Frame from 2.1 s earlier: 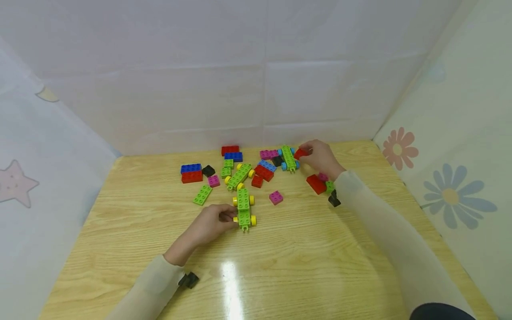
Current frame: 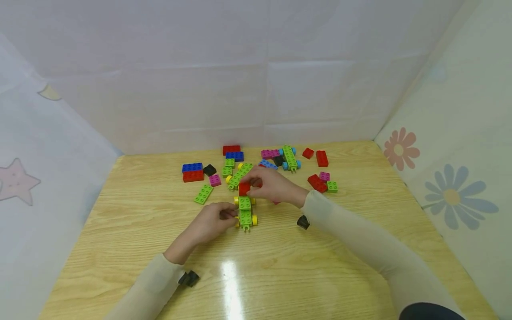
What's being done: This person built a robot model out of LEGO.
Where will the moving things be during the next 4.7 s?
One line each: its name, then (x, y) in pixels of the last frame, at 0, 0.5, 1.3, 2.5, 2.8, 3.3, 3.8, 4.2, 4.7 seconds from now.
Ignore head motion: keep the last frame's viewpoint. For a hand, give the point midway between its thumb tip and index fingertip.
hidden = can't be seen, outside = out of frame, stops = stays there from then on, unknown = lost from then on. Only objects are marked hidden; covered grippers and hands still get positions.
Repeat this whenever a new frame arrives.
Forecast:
green wheeled LEGO base with yellow wheels and raised green brick: (246, 211) (246, 212) (246, 212) (246, 212) (245, 212) (246, 212) (244, 212) (236, 211) (222, 212)
small red square LEGO brick: (245, 188) (245, 192) (245, 192) (243, 192) (243, 192) (243, 193) (243, 192) (235, 191) (220, 191)
left hand: (232, 214) (235, 200) (237, 200) (236, 200) (236, 200) (236, 199) (235, 197) (226, 195) (212, 196)
right hand: (237, 188) (235, 190) (236, 191) (235, 190) (234, 192) (234, 191) (237, 189) (245, 185) (253, 181)

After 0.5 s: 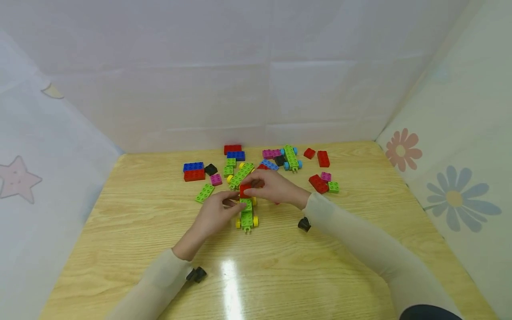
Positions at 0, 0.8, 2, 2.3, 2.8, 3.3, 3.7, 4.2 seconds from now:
green wheeled LEGO base with yellow wheels and raised green brick: (246, 212) (247, 212) (247, 211) (246, 211) (247, 212) (245, 212) (237, 210) (223, 211)
small red square LEGO brick: (246, 191) (246, 191) (244, 192) (244, 192) (244, 192) (244, 192) (236, 191) (221, 191)
left hand: (236, 199) (238, 200) (237, 199) (237, 199) (237, 198) (236, 196) (227, 195) (213, 195)
right hand: (236, 189) (237, 190) (236, 189) (235, 191) (235, 191) (238, 189) (246, 184) (254, 181)

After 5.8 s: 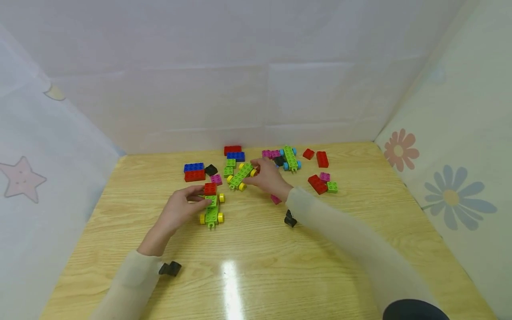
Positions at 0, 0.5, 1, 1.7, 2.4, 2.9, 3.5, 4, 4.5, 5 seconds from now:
flat green wheeled LEGO base with yellow wheels: (242, 175) (241, 175) (240, 178) (244, 194) (252, 204) stops
left hand: (202, 193) (203, 192) (200, 187) (221, 196) (242, 210) (245, 211) stops
right hand: (240, 171) (235, 173) (235, 177) (238, 191) (245, 202) (248, 203) (252, 203) (253, 201) (266, 185) (281, 180)

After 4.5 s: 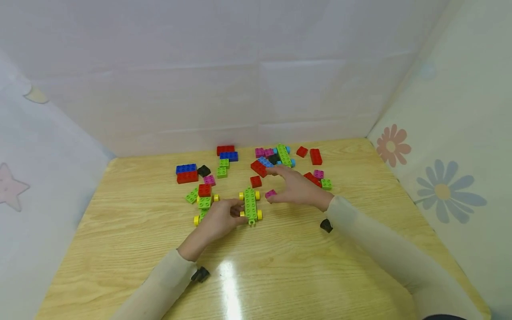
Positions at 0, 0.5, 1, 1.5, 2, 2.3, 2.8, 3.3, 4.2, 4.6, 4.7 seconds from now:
small pink square LEGO brick: (270, 195) (270, 195) (270, 195) (271, 196) (270, 193) (263, 189) (251, 187) (249, 192) stops
right hand: (260, 184) (275, 179) (267, 190) (264, 195) (263, 194) (255, 189) (243, 190) (241, 194) stops

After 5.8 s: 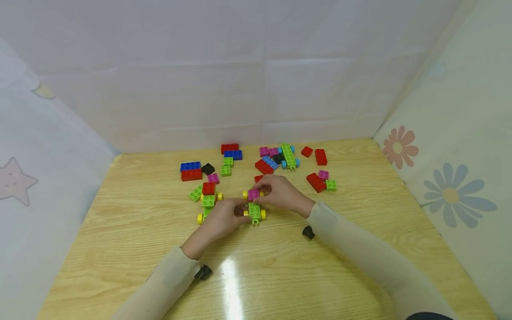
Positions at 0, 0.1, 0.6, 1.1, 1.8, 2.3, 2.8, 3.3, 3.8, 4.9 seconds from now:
flat green wheeled LEGO base with yellow wheels: (254, 205) (254, 205) (254, 206) (253, 206) (250, 207) (248, 207) (247, 208) (247, 208) (245, 210) (242, 210)
small pink square LEGO brick: (254, 195) (254, 195) (253, 194) (252, 194) (250, 198) (247, 198) (247, 198) (247, 199) (244, 200) (241, 202)
left hand: (244, 212) (244, 213) (245, 213) (244, 212) (241, 214) (238, 215) (238, 216) (238, 216) (235, 218) (232, 220)
right hand: (246, 196) (246, 196) (246, 196) (243, 194) (237, 185) (229, 178) (205, 174) (196, 178) (197, 182) (198, 183)

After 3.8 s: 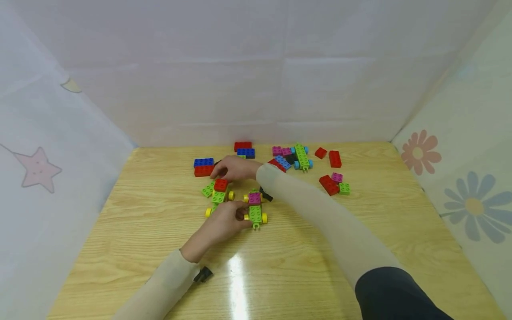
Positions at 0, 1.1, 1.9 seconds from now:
flat green rectangular LEGO plate: (209, 189) (212, 187) (219, 172)

